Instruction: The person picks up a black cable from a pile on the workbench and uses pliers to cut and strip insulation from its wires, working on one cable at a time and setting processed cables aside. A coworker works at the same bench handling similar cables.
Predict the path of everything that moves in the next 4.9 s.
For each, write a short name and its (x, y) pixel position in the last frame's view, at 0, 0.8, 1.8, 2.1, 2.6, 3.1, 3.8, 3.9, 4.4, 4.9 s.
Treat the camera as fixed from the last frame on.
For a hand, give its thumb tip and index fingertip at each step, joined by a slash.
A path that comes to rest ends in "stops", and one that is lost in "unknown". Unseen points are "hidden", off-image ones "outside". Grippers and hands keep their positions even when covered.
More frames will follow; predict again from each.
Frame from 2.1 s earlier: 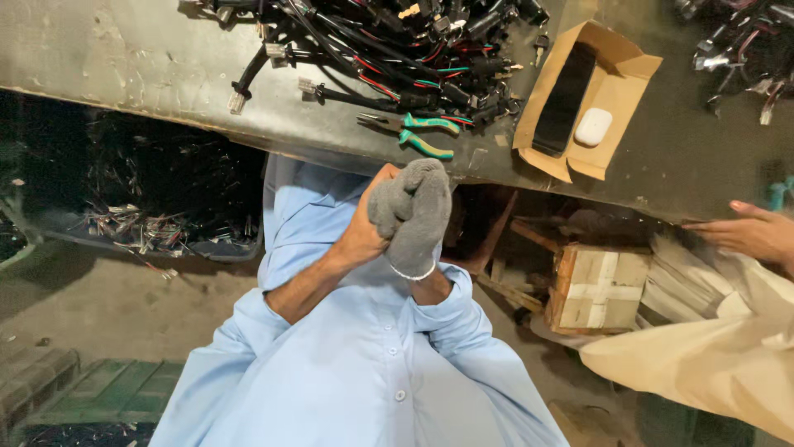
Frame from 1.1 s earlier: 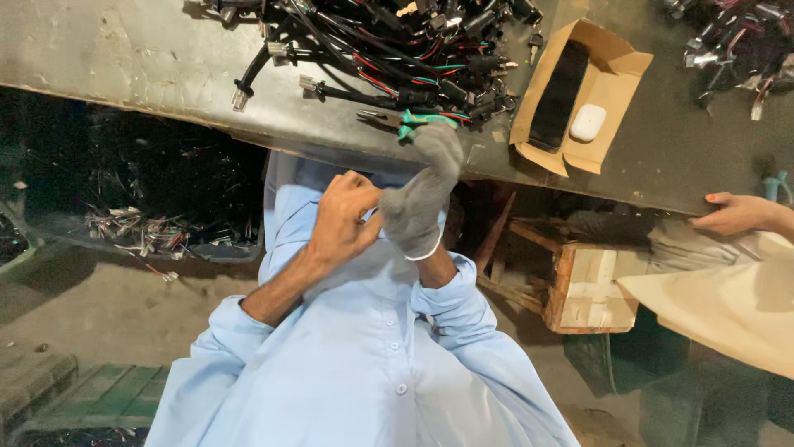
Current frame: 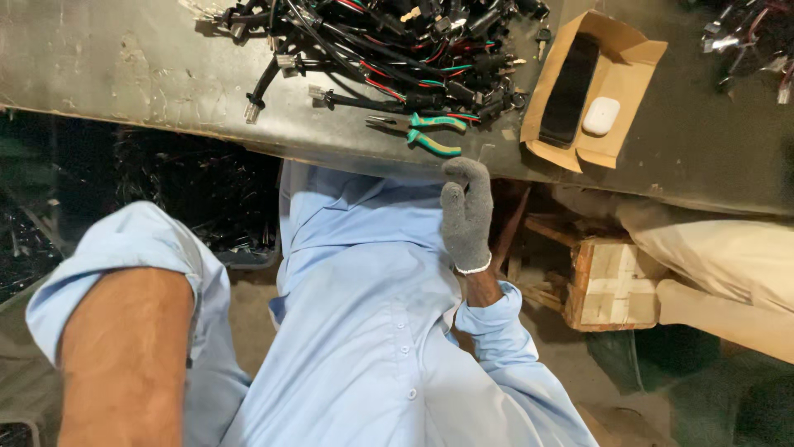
black cable with colored wires: hidden hidden hidden hidden (434, 46) (396, 207) (399, 204) (389, 198) (467, 162) (461, 158)
left hand: outside outside outside (389, 71)/(392, 43) (411, 35)/(411, 22) (387, 209)/(372, 192) (386, 214)/(375, 204) (354, 179)/(339, 175) (378, 200)/(380, 183) (382, 201)/(392, 190)
right hand: (450, 184)/(452, 169) (439, 197)/(440, 185) (473, 218)/(479, 202) (427, 214)/(434, 196) (459, 165)/(492, 134) (408, 216)/(404, 210) (392, 219)/(393, 190) (394, 209)/(389, 193) (402, 185)/(398, 177) (383, 213)/(390, 197)

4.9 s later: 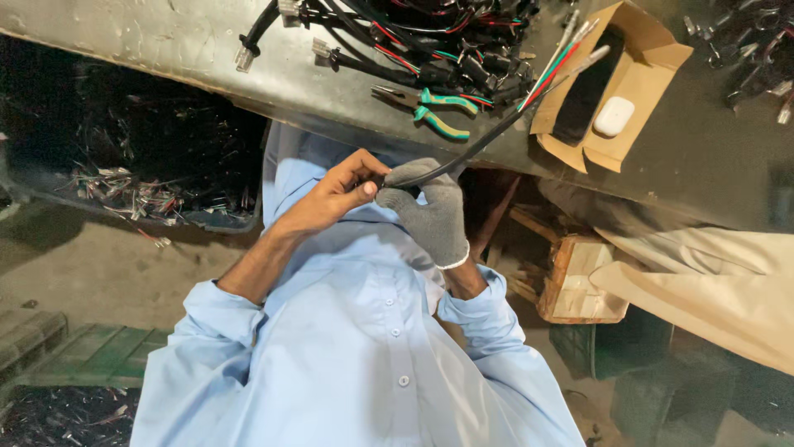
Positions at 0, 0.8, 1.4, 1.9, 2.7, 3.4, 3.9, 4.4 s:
green and yellow pliers: (423, 106) (423, 105) (383, 186) (391, 183) (380, 184) (390, 185) (414, 117) (425, 121)
black cable with colored wires: (474, 149) (444, 106) (434, 123) (430, 125) (425, 107) (427, 125) (84, 129) hidden
left hand: (382, 185)/(393, 174) (372, 162)/(378, 143) (367, 183)/(361, 162) (368, 175)/(364, 159) (370, 165)/(358, 133) (373, 177)/(358, 149) (257, 138)/(172, 117) outside
right hand: (381, 199)/(392, 182) (401, 156)/(415, 133) (364, 180)/(373, 157) (368, 184)/(377, 170) (365, 191)/(377, 178) (367, 188)/(376, 173) (387, 132)/(412, 92) (435, 131)/(473, 100)

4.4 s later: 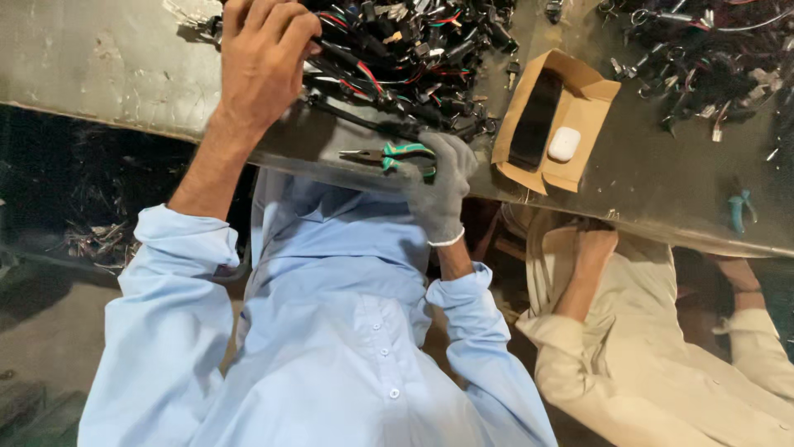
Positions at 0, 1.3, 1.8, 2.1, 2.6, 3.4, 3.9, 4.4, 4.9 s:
green and yellow pliers: (391, 156) (380, 155) (380, 155) (380, 155) (380, 155) (388, 194) (365, 218) stops
black cable with colored wires: (316, 43) (361, 156) (441, 181) (438, 172) (403, 162) (387, 147) (398, 166) (391, 154) (392, 155)
left hand: (313, 38)/(320, 26) (268, 166)/(256, 123) (351, 209)/(346, 195) (356, 219)/(356, 198) (360, 207)/(362, 188) (343, 204)/(328, 172) (340, 217)/(341, 206) (347, 206)/(330, 185) (350, 197)/(342, 172)
right hand: (395, 161)/(424, 133) (369, 198)/(363, 200) (369, 203)/(366, 192) (360, 211)/(367, 192) (360, 206)/(365, 194) (373, 180)/(385, 171) (353, 217)/(351, 196) (350, 231)/(358, 217) (345, 227)/(359, 213)

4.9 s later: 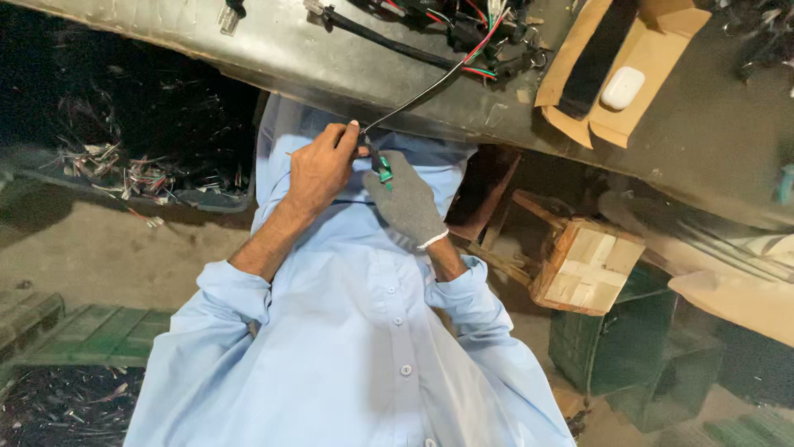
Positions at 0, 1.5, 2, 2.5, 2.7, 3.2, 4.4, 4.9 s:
green and yellow pliers: (383, 170) (398, 75) stops
black cable with colored wires: hidden hidden hidden outside (296, 16) (395, 125) (452, 118) (461, 129)
left hand: (373, 140)/(366, 108) (249, 28)/outside unknown
right hand: (365, 175)/(381, 158) (589, 23)/(665, 3) (611, 31)/(677, 4) (626, 62)/(631, 34) (637, 57)/(648, 29) (428, 154)/(427, 144) (385, 171)/(384, 154) (374, 172)/(386, 156)

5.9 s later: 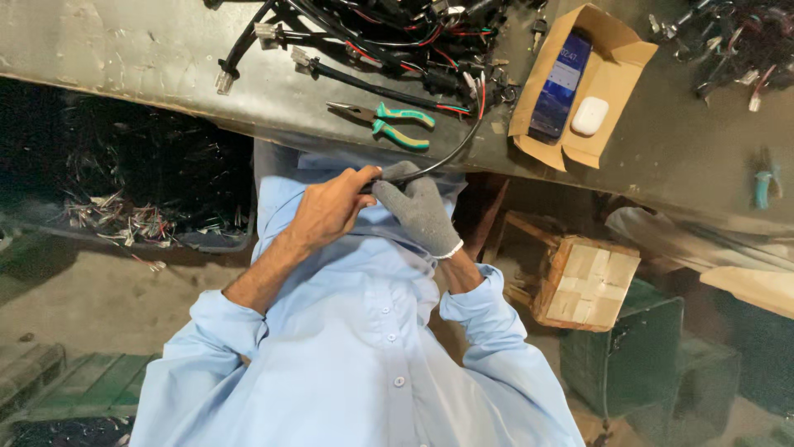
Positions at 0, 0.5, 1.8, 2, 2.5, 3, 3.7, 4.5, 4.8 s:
green and yellow pliers: (381, 120) (381, 120) (381, 120) (381, 120) (381, 120) (381, 120) (381, 120) (418, 182) (428, 173)
black cable with colored wires: (444, 160) (361, 78) (372, 81) (370, 81) (371, 79) (371, 82) (367, 78) (426, 134) (441, 142)
left hand: (372, 200)/(374, 171) (301, 138)/(307, 128) (311, 140)/(314, 131) (309, 142)/(312, 130) (308, 141)/(312, 129) (308, 141)/(312, 129) (305, 139)/(310, 127) (361, 197)/(358, 161) (376, 196)/(374, 168)
right hand: (375, 189)/(374, 180) (590, 86)/(594, 60) (584, 97)/(588, 71) (588, 101)/(597, 75) (581, 99)/(583, 78) (576, 101)/(579, 72) (567, 107)/(576, 90) (395, 179)/(400, 170) (400, 161)/(390, 163)

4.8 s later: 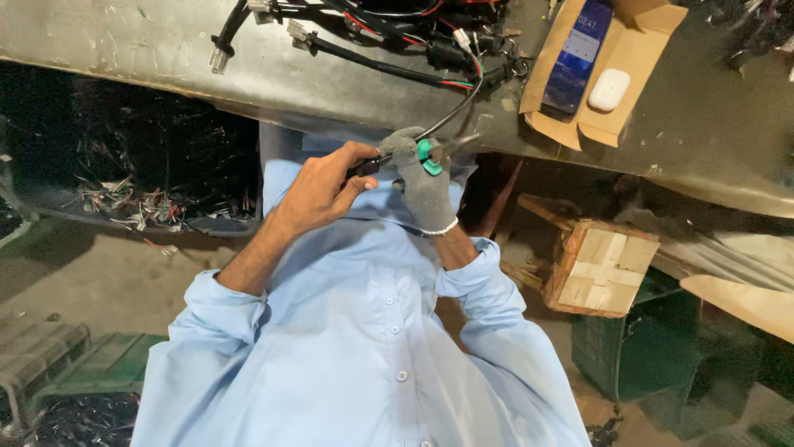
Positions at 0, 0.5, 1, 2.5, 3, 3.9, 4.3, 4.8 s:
green and yellow pliers: (432, 155) (384, 173) (385, 178) (380, 177) (410, 111) (445, 97) stops
black cable with colored wires: (444, 120) (426, 126) (414, 112) (418, 111) (86, 132) hidden hidden hidden
black cable with colored wires: hidden hidden hidden hidden hidden (357, 27) (395, 156) (351, 159)
left hand: (376, 181)/(373, 151) (361, 183)/(355, 161) (362, 173)/(343, 147) (358, 163)/(357, 151) (230, 141)/(145, 135) (425, 93)/(450, 72) (372, 149)/(352, 124) (294, 116)/(262, 116)
right hand: (401, 143)/(390, 145) (377, 178)/(375, 153) (371, 186)/(383, 171) (361, 175)/(368, 155) (394, 123)/(412, 86) (426, 117)/(467, 83) (416, 175)/(409, 159) (380, 183)/(378, 164)

